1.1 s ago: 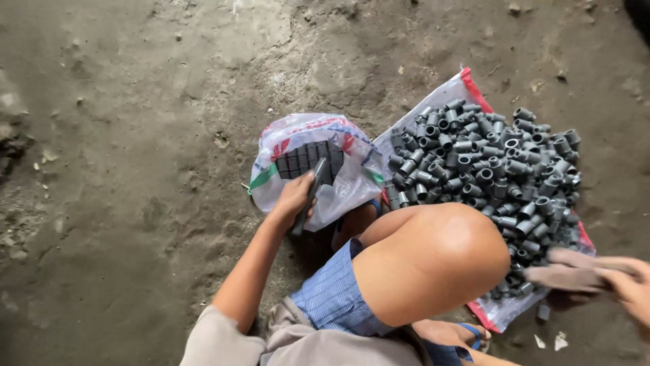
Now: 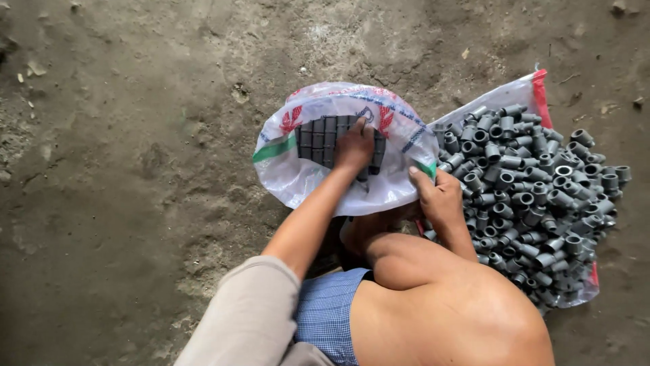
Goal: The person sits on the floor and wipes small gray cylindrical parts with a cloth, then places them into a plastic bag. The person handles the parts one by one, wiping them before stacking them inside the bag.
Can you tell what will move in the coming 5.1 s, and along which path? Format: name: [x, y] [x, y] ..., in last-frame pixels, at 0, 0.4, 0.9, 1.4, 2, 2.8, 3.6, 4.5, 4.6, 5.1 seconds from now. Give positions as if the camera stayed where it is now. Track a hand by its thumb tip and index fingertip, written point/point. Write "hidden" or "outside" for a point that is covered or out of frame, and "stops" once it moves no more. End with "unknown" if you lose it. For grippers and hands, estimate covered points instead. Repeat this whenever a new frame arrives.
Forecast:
white woven plastic sack with red and green print: [343, 150] [349, 151] [353, 152] [354, 152] [363, 138] [348, 123] [337, 130] [345, 144] [347, 150] [353, 147]
stack of gray cylindrical parts: [364, 158] [371, 147] [386, 155] [389, 153] [392, 145] [392, 145] hidden hidden hidden hidden
brownish wiping cloth: [475, 246] [423, 203] stops
left hand: [369, 127]/[364, 121] [382, 133]/[379, 133] [373, 183]/[376, 158] [375, 181]/[387, 156] [374, 174]/[384, 138] [248, 133]/[253, 138] [332, 137]/[331, 136] [361, 161]/[371, 134] [374, 174]/[387, 144] [371, 174]/[385, 143]
right hand: [414, 173]/[416, 185] [419, 171]/[421, 181] [423, 170]/[423, 181] [421, 176]/[425, 187] [439, 165]/[436, 175] [448, 149]/[449, 163] [423, 154]/[425, 162] [421, 157]/[425, 168] [420, 162]/[424, 171] [429, 158]/[430, 166]

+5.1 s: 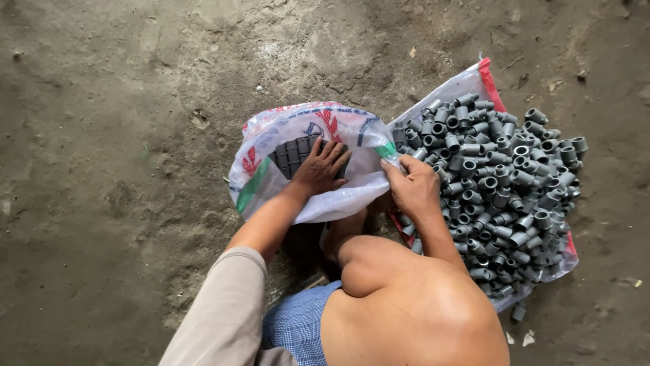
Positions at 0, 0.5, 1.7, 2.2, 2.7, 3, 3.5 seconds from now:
white woven plastic sack with red and green print: [312, 163] [309, 161] [310, 168] [288, 171] [293, 170] [292, 164] [292, 164]
left hand: [343, 183]/[350, 152] [314, 177]/[340, 157] [245, 176]/[232, 177] [188, 161]/[197, 170] [205, 162]/[211, 168] [266, 164]/[259, 174] [308, 159]/[298, 141]

